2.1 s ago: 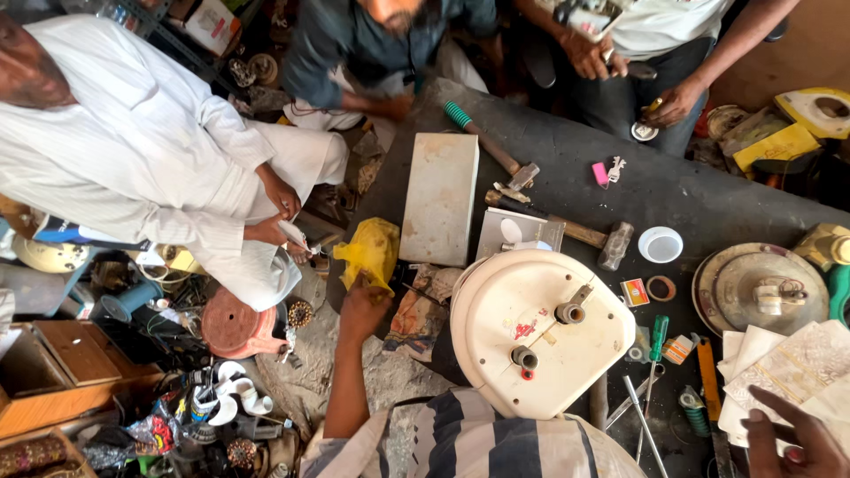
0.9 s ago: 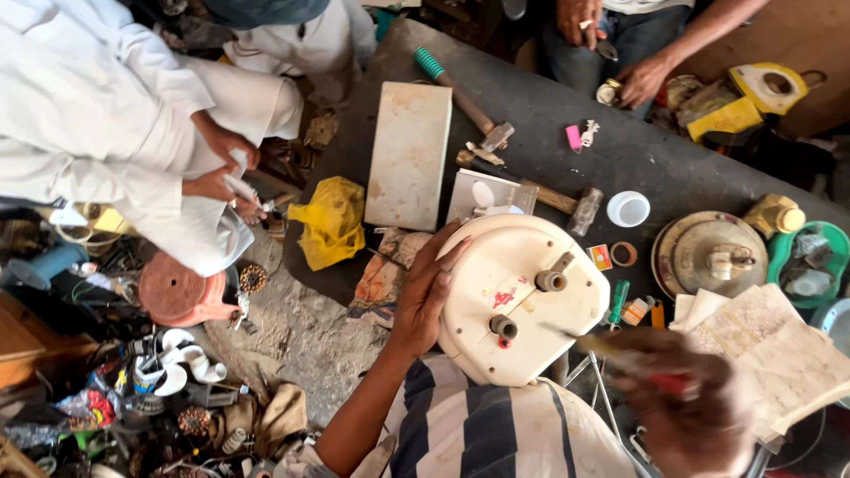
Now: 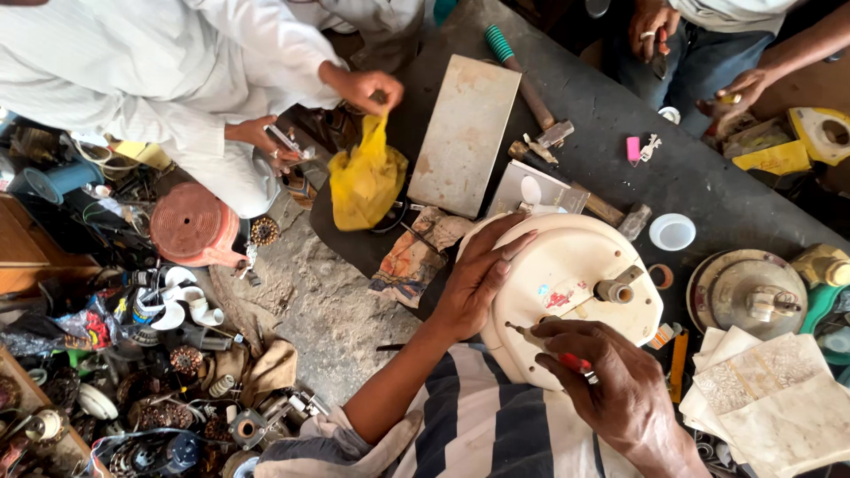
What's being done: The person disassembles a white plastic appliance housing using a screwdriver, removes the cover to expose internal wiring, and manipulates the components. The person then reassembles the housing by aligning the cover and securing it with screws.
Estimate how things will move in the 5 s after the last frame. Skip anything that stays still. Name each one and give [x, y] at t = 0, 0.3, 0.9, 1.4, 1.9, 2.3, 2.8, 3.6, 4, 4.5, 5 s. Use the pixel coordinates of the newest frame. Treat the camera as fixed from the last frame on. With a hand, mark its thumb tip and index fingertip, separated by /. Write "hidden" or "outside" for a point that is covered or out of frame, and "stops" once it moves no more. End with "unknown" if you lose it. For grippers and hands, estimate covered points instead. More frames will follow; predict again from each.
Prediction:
red-handled screwdriver: [558, 355] [547, 351] [531, 361] hidden hidden hidden hidden [536, 338] stops
left hand: [509, 264]/[533, 235] [509, 264]/[533, 234] [504, 267]/[527, 236] [506, 267]/[529, 238] [507, 261]/[530, 235] [508, 260]/[531, 234] [503, 259]/[528, 232] [529, 274]/[536, 230] [514, 260]/[533, 228] stops
right hand: [545, 360]/[559, 341] [530, 359]/[555, 340] [507, 373]/[514, 344] [521, 364]/[505, 372] [516, 371]/[510, 365] [525, 363]/[514, 364] [519, 360]/[502, 370] [532, 371]/[491, 341] [517, 366]/[492, 338] [517, 344]/[526, 326] [527, 357]/[495, 342]

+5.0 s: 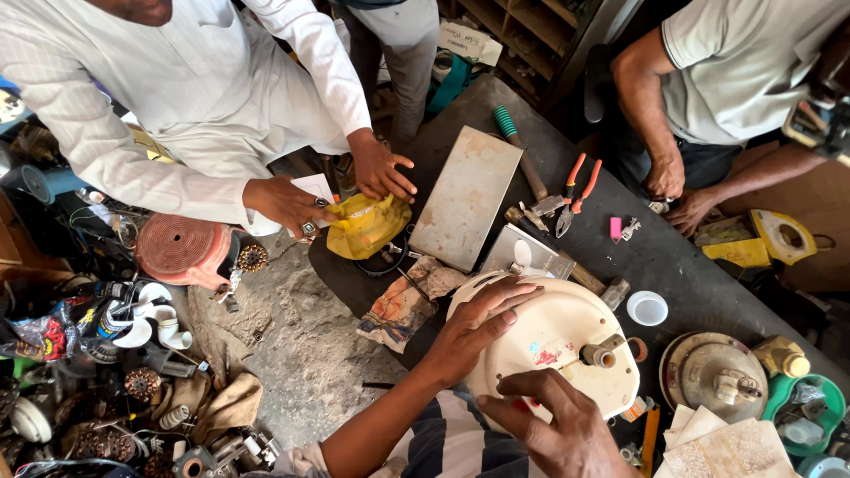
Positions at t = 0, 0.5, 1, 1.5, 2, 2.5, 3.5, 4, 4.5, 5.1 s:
white plastic appliance housing: [545, 353] [543, 356] [541, 359] [542, 363] [541, 361] [535, 361] [463, 304] [513, 366] [503, 363] [519, 348]
red-handled screwdriver: [526, 401] [525, 400] [524, 404] [522, 408] [528, 397] [528, 397] hidden hidden [440, 400] [551, 367]
left hand: [512, 317]/[533, 291] [514, 318]/[534, 292] [508, 316]/[531, 291] [510, 322]/[537, 299] [498, 403]/[502, 298] [506, 413]/[492, 293] [482, 363]/[484, 282] [450, 387]/[451, 299] [453, 387]/[437, 291] [478, 369]/[462, 287]
right hand: [514, 417]/[488, 397] [519, 422]/[490, 402] [519, 407]/[515, 384] [517, 428]/[500, 413] [510, 412]/[517, 388] [510, 394]/[520, 372] [464, 391]/[462, 368] [443, 446]/[428, 415] [431, 427]/[404, 399] [471, 404]/[451, 389]

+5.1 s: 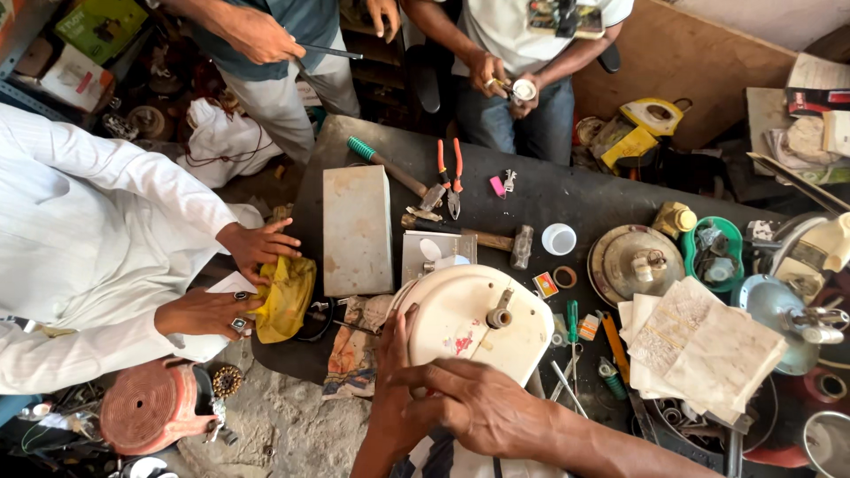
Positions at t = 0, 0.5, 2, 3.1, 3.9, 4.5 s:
red-handled screwdriver: [489, 341] [545, 275] [547, 277] [531, 282] [504, 279] [502, 272]
left hand: [451, 373]/[396, 314] [463, 394]/[400, 312] [481, 390]/[419, 313] [468, 394]/[407, 317] [463, 394]/[401, 317] [460, 396]/[399, 319]
right hand: [442, 415]/[416, 414] [531, 275]/[566, 257] [543, 298]/[556, 273] [571, 298]/[551, 268] [535, 297]/[497, 278] [526, 264]/[489, 256]

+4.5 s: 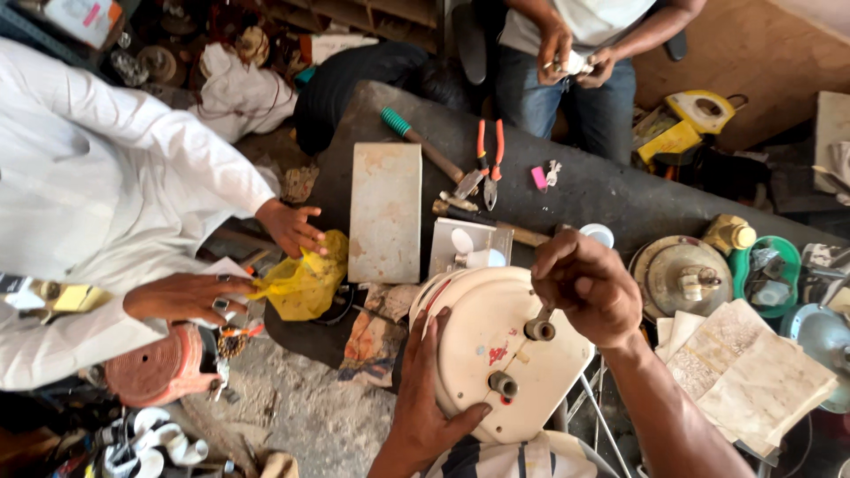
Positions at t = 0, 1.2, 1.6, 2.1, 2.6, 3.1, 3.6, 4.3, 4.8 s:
red-handled screwdriver: [555, 285] [566, 297] [565, 293] [560, 291] [567, 290] [565, 290] [582, 297] [568, 305] [551, 302]
left hand: [488, 405]/[431, 319] [481, 411]/[424, 325] [481, 409]/[422, 321] [483, 409]/[425, 320] [483, 403]/[424, 317] [521, 398]/[461, 306] [523, 349]/[507, 293] [528, 374]/[511, 305] [522, 395]/[499, 297]
right hand: [583, 280]/[542, 267] [576, 305]/[565, 293] [578, 292]/[549, 285] [566, 289]/[547, 281] [584, 287]/[563, 286] [607, 285]/[593, 274] [604, 268]/[607, 264] [592, 292]/[587, 288] [577, 297]/[570, 280]

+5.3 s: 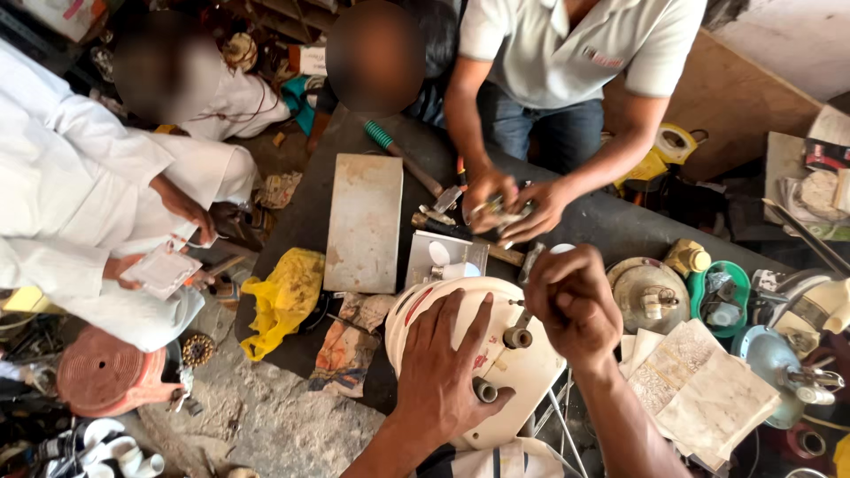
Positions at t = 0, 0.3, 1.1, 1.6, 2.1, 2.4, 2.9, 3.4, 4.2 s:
red-handled screwdriver: [538, 303] [540, 291] [544, 291] [543, 292] [538, 289] [540, 289] [535, 278] [534, 287] [549, 320]
left hand: [505, 394]/[488, 295] [505, 392]/[485, 293] [488, 399]/[466, 296] [470, 382]/[433, 292] [455, 355]/[426, 284] [453, 347]/[424, 280] stops
right hand: [567, 296]/[552, 280] [549, 282]/[534, 276] [561, 292]/[539, 272] [567, 292]/[554, 272] [542, 264]/[540, 266] [546, 304]/[528, 282] [550, 306]/[523, 274] [552, 300]/[540, 272] [551, 332]/[526, 306]

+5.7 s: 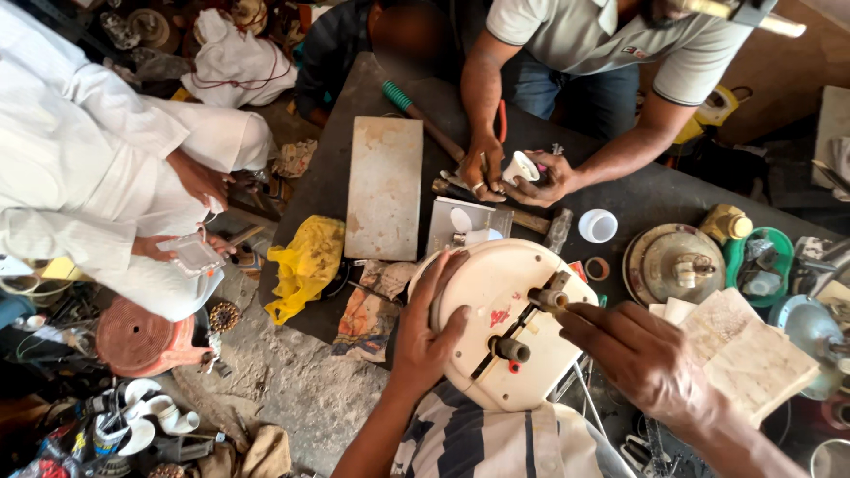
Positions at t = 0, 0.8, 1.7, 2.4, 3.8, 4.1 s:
white plastic appliance housing: [505, 324] [512, 326] [548, 339] [514, 316] stops
white half-round plastic cover: [483, 295] [480, 282] [646, 293] [655, 388] [601, 376] [601, 376]
red-handled screwdriver: [571, 319] [574, 302] [659, 332] [678, 412] [657, 460] [645, 449]
left hand: [468, 312]/[447, 251] [480, 322]/[455, 223] [606, 334]/[635, 209] [538, 311]/[528, 228] [501, 294]/[528, 236] [502, 299]/[534, 235]
right hand: [576, 338]/[559, 316] [580, 319]/[587, 302] [683, 340]/[645, 310] [678, 400]/[671, 390] [647, 457]/[671, 458] [628, 448]/[672, 446]

